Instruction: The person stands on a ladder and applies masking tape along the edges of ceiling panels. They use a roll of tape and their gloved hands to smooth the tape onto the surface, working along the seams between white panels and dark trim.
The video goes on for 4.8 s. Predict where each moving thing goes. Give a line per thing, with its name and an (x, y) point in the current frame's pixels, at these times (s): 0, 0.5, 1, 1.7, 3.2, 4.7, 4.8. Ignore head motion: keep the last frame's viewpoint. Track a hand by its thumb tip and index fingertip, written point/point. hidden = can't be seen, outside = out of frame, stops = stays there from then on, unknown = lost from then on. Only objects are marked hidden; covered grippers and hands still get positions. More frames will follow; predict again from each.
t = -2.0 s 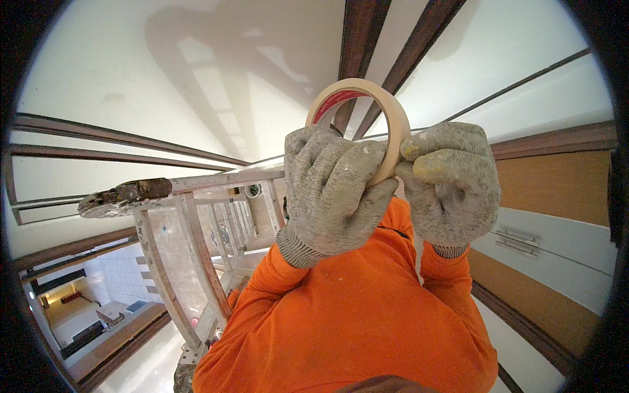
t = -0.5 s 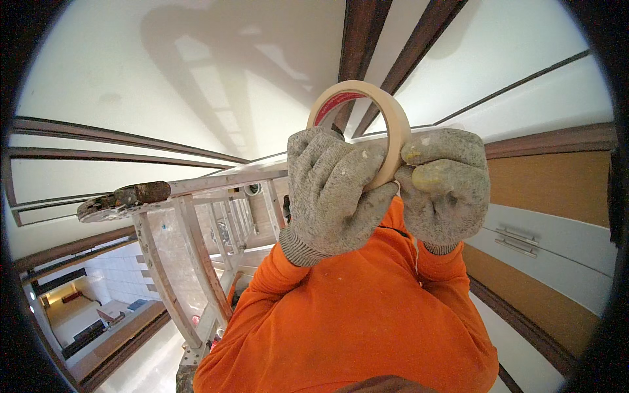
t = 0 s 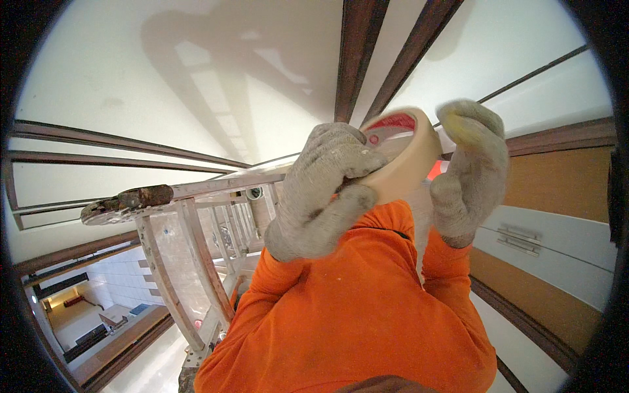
beige masking tape roll: (395, 155) (403, 180) (411, 199) (430, 165) (361, 153) (355, 150) (355, 150)
left hand: (375, 200)/(376, 164) (370, 190)/(382, 166) (381, 222)/(388, 194) (381, 181)/(371, 133) (387, 196)/(380, 181) (354, 169)/(350, 160) (354, 169)/(350, 159)
right hand: (420, 182)/(432, 131) (406, 215)/(418, 175) (393, 236)/(416, 181) (427, 206)/(455, 161) (417, 196)/(417, 180) (405, 170)/(408, 155) (402, 171)/(406, 155)

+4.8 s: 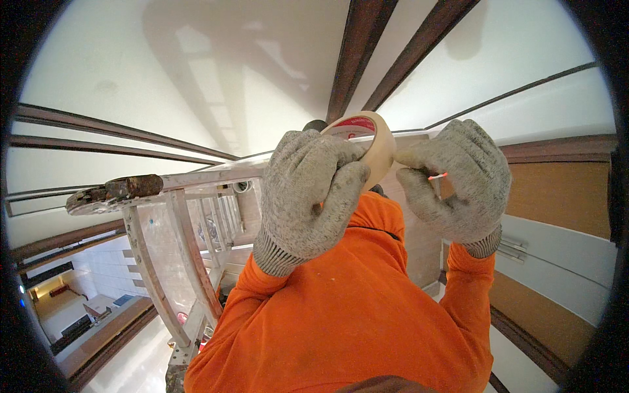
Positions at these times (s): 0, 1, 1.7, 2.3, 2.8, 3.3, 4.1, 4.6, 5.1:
beige masking tape roll: (359, 149) (352, 144) (345, 139) (368, 145) (383, 124) (388, 145) (387, 138) (375, 110) (383, 56)
left hand: (358, 168)/(352, 157) (360, 161)/(354, 150) (351, 155)/(346, 147) (365, 165)/(356, 152) (363, 137)/(363, 124) (351, 135)/(371, 130) (356, 116)/(351, 107) (359, 68)/(347, 71) outside
right hand: (404, 173)/(411, 158) (394, 166)/(400, 149) (382, 164)/(390, 150) (403, 147)/(405, 142) (414, 129)/(410, 120) (422, 144)/(412, 106) (365, 167)/(389, 150) (377, 153)/(384, 125) (383, 72)/(374, 75)

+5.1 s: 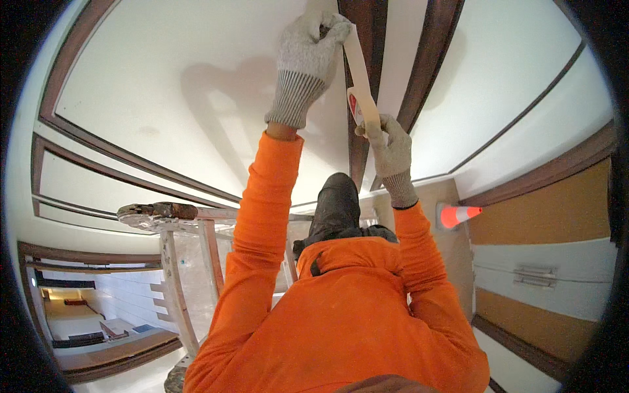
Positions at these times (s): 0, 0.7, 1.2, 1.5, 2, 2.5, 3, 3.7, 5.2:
beige masking tape roll: (364, 111) (365, 64) (367, 37) (365, 31) (365, 52) (379, 95) (398, 155) (343, 203) (337, 210)
left hand: (351, 26)/(338, 28) outside outside outside unknown
right hand: (369, 124)/(365, 127) (362, 79)/(363, 84) (367, 51)/(365, 60) (363, 46)/(362, 56) (363, 52)/(364, 61) (383, 100)/(384, 103) (404, 148)/(398, 161) (370, 201)/(374, 198) (367, 231)/(357, 207)

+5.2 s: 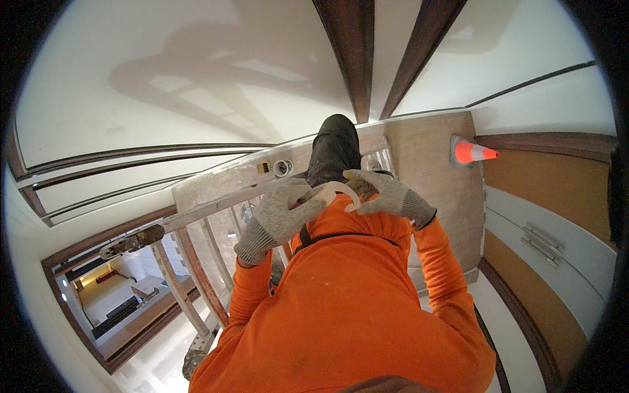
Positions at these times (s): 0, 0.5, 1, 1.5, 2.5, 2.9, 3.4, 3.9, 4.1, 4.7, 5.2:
beige masking tape roll: (316, 196) (315, 196) (326, 204) (327, 196) (334, 25) outside outside outside outside outside outside
left hand: (321, 203)/(308, 207) (321, 201)/(306, 204) (334, 210)/(312, 213) (331, 205)/(319, 205) (355, 16)/(365, 40) outside outside outside outside outside outside
right hand: (357, 211)/(348, 176) (358, 186)/(358, 161) (349, 183)/(355, 167) (380, 138)/(378, 132) unknown

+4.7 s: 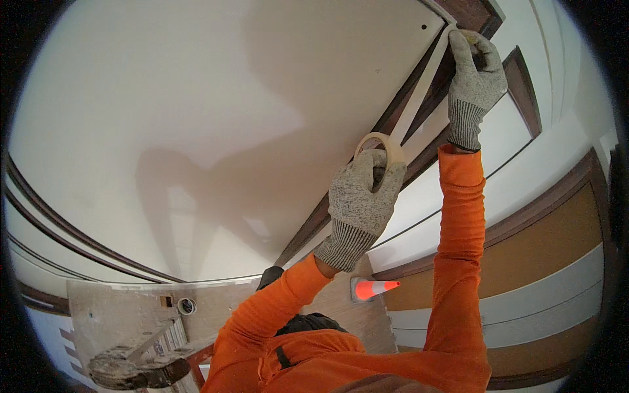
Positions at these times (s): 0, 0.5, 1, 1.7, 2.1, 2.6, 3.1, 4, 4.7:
left hand: (400, 169)/(384, 165) (400, 167)/(385, 165) (390, 154)/(377, 158) (396, 156)/(382, 161) (395, 155)/(382, 162) (392, 151)/(380, 158) (392, 151)/(379, 158) (388, 151)/(372, 157) (394, 167)/(381, 166)
right hand: (455, 38)/(461, 35) (460, 40)/(465, 37) (457, 41)/(463, 38) (456, 40)/(462, 37) (456, 40)/(462, 37) (454, 38)/(459, 35) (454, 35)/(465, 34) (443, 45)/(453, 33) (452, 46)/(462, 33)

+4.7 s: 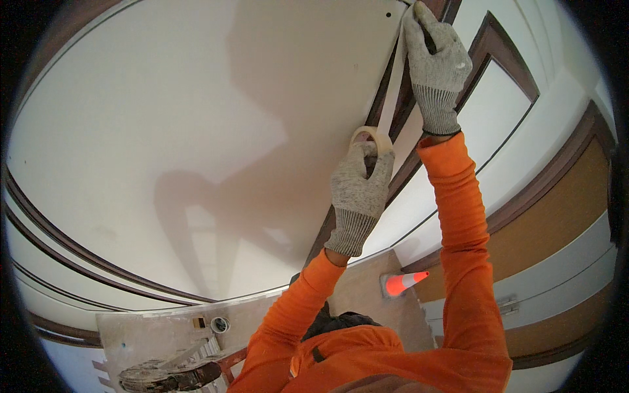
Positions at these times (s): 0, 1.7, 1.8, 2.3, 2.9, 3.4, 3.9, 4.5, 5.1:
beige masking tape roll: (371, 147) (364, 171) (364, 172) (371, 175) (368, 186) (376, 189) (371, 194) (364, 182) (358, 178)
left hand: (389, 153)/(378, 155) (366, 164)/(366, 167) (365, 164)/(366, 168) (372, 164)/(366, 172) outside (400, 1)/(404, 4) outside outside (400, 3)/outside
right hand: (417, 25)/(422, 10) (390, 185)/(400, 164) (383, 196)/(394, 172) (355, 198)/(365, 179) (356, 219)/(365, 202) (369, 220)/(368, 205) (374, 216)/(364, 210) (361, 190)/(369, 167) (356, 185)/(362, 163)

